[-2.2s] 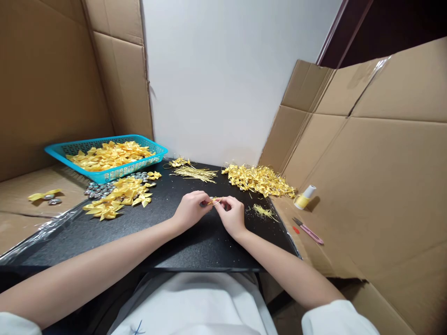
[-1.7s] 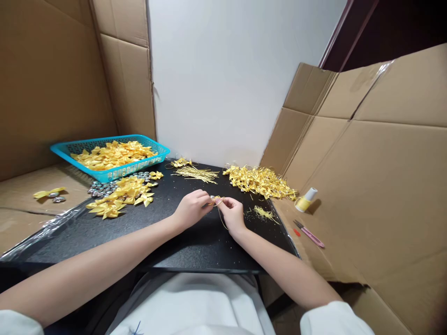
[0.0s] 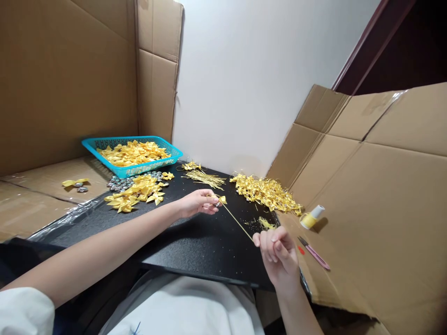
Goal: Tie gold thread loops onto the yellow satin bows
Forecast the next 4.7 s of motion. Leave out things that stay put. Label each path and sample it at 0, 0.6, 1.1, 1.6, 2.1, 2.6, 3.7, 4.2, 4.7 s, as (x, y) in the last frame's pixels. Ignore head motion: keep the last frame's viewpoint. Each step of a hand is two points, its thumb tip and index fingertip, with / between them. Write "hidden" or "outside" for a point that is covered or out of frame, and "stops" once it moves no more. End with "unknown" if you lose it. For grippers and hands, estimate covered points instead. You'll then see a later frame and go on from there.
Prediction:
yellow satin bow with small silver bell: (221, 200) (220, 224) (226, 235) (225, 203) (223, 197) stops
gold thread: (238, 222) (231, 234) (232, 222) (231, 212) (223, 212) stops
left hand: (220, 201)/(212, 201) (218, 223)/(216, 220) (225, 235)/(220, 231) (224, 204)/(218, 207) (222, 199)/(218, 201) stops
right hand: (278, 242)/(274, 247) (241, 223)/(244, 227) (233, 195)/(235, 199) (239, 199)/(238, 205) (229, 208)/(228, 214) (230, 208)/(228, 214) (229, 207)/(228, 214) (228, 205)/(224, 208) (229, 204)/(226, 207)

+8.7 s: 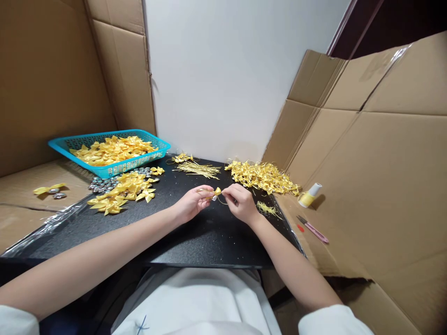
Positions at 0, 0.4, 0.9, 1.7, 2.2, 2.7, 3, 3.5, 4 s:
gold thread: (221, 202) (221, 201) (220, 203) (217, 209) (214, 209) (214, 207) (215, 192) (215, 191) (232, 188)
right hand: (226, 194)/(221, 200) (225, 194)/(220, 199) (224, 194)/(220, 200) (224, 195)/(218, 199) (222, 193)/(219, 193) (217, 192)/(215, 194) (224, 187)/(222, 190) (229, 186)/(227, 182) (266, 170)/(265, 164)

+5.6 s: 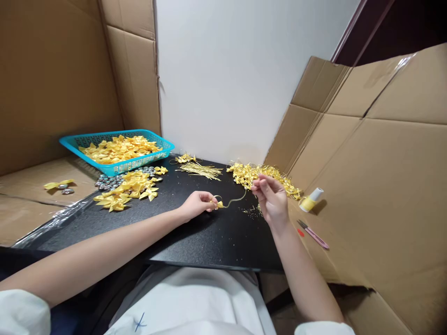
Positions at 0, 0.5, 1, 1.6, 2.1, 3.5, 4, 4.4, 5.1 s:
gold thread: (235, 199) (217, 216) (220, 212) (220, 210) (222, 205) (221, 190) stops
right hand: (261, 181)/(258, 177) (226, 203)/(220, 202) (225, 205)/(221, 203) (223, 207)/(223, 208) (225, 205)/(225, 207) (225, 207)/(224, 210) stops

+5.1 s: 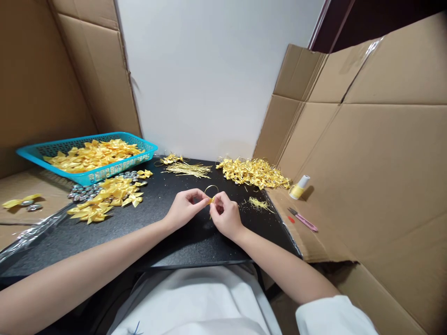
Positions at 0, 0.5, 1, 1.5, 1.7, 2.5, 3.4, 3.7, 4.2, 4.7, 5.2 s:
gold thread: (212, 188) (211, 190) (211, 191) (210, 213) (210, 214) (207, 211) (207, 210) (207, 209) (206, 211) (207, 212) (212, 222)
right hand: (213, 205)/(215, 207) (212, 208)/(215, 208) (212, 209)/(214, 208) (212, 207)/(216, 207) (212, 207)/(217, 207) (212, 203)/(218, 202) (211, 201)/(220, 200) (211, 200)/(220, 199) (211, 202)/(220, 200) (215, 198)/(219, 196) (214, 201)/(214, 200)

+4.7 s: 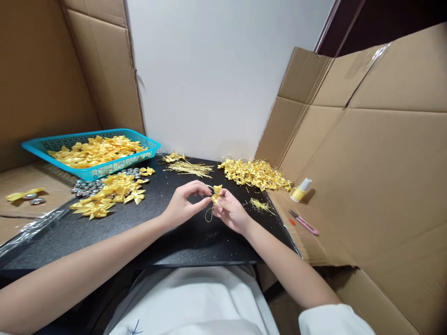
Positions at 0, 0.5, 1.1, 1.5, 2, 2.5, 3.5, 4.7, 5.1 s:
gold thread: (209, 212) (213, 222) (208, 214) (210, 207) (212, 211) (215, 212) (212, 212) stops
right hand: (217, 198)/(221, 196) (216, 201)/(216, 200) (216, 204)/(217, 201) (214, 203)/(215, 201) (218, 201)/(215, 204) stops

